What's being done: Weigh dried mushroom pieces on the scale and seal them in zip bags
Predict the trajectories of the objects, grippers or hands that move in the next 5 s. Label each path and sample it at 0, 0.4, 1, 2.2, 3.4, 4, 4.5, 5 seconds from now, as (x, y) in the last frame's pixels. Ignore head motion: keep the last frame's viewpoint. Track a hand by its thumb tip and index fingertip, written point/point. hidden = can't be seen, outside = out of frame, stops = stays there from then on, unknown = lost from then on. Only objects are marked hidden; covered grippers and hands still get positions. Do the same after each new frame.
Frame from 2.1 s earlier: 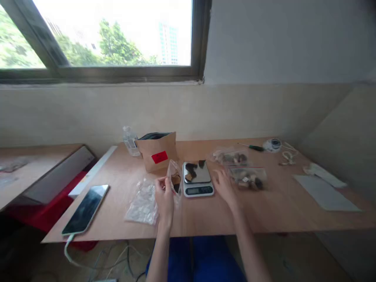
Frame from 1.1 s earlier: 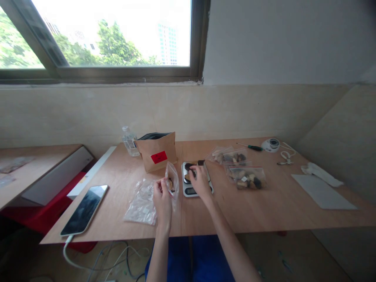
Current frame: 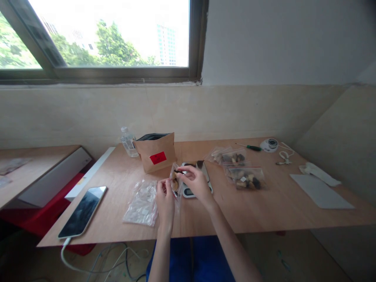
clear zip bag: (176, 185) (171, 186) (172, 186) (175, 184) (178, 189) (199, 195) (201, 202) (203, 201)
bunch of dried mushroom pieces: (200, 164) (196, 165) (191, 166) hidden hidden hidden hidden hidden
left hand: (168, 180)/(172, 181) (163, 182)/(167, 183) (163, 182)/(167, 183) (167, 181)/(170, 181) (171, 183)/(174, 185) (183, 186)/(188, 183) (187, 189)/(184, 196) (187, 189)/(187, 191)
right hand: (179, 174)/(178, 169) (186, 166)/(186, 161) (189, 166)/(187, 165) (197, 161)/(189, 159) (195, 174)/(191, 166) (214, 180)/(211, 186) (218, 185)/(215, 191) (222, 184)/(217, 191)

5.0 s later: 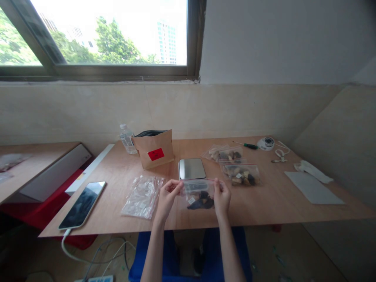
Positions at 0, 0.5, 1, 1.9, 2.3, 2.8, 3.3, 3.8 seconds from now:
left hand: (182, 184)/(183, 186) (176, 180)/(176, 180) (177, 183)/(177, 184) (179, 183)/(179, 183) (177, 183)/(178, 183) (178, 185)/(179, 184) (179, 187)/(179, 187) (179, 187)/(178, 188)
right hand: (217, 179)/(213, 187) (212, 182)/(210, 180) (217, 181)/(213, 181) (208, 185)/(207, 184) stops

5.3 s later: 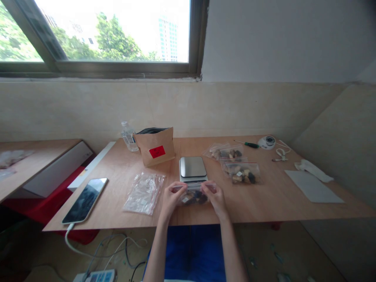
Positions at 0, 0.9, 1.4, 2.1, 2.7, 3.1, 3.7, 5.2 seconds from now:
clear zip bag: (194, 194) (193, 194) (193, 193) (192, 193) (193, 192) (196, 192) (240, 182) (239, 170)
brown paper pouch with red label: (156, 146) (156, 146) (156, 146) (156, 146) (156, 146) (156, 146) (156, 146) (163, 162)
left hand: (187, 187)/(187, 187) (188, 188)/(188, 188) (191, 189)/(192, 187) (190, 187)/(191, 186) (188, 184)/(191, 186) (179, 179)/(192, 187) (175, 158)/(182, 157) (164, 169)/(165, 167)
right hand: (202, 185)/(202, 185) (199, 186)/(198, 186) (197, 187)/(195, 186) (194, 186)/(193, 186) (199, 182)/(196, 181) (214, 179)/(202, 183) (263, 166)/(248, 175) unknown

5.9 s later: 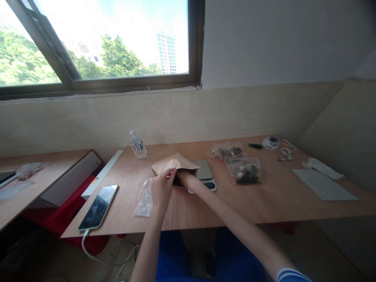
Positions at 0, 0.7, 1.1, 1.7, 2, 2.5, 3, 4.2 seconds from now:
handful of dried mushroom slices: hidden (190, 169) (200, 163) (199, 166) (204, 165) stops

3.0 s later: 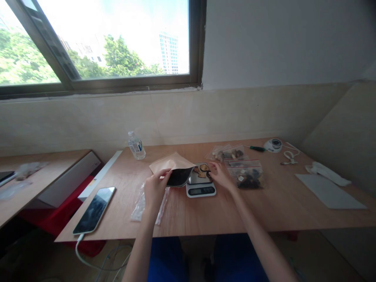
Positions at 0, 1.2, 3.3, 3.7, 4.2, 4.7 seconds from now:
small bunch of dried mushroom slices: hidden hidden hidden (174, 177) (196, 176) (194, 178)
left hand: (170, 172)/(171, 170) (170, 173)/(171, 170) (166, 178)/(167, 174) (162, 171)/(161, 169) stops
right hand: (211, 172)/(209, 163) (167, 175)/(161, 175) (165, 174)/(160, 172) (177, 175)/(173, 176) (200, 176)/(199, 175) (194, 181)/(192, 182)

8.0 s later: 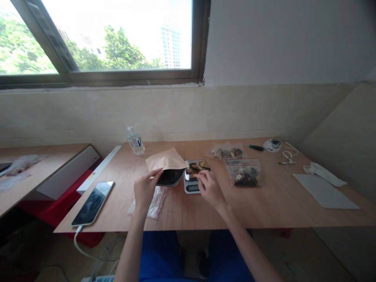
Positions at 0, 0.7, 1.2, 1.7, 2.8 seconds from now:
dried mushroom piece: hidden hidden hidden (173, 182) (188, 161)

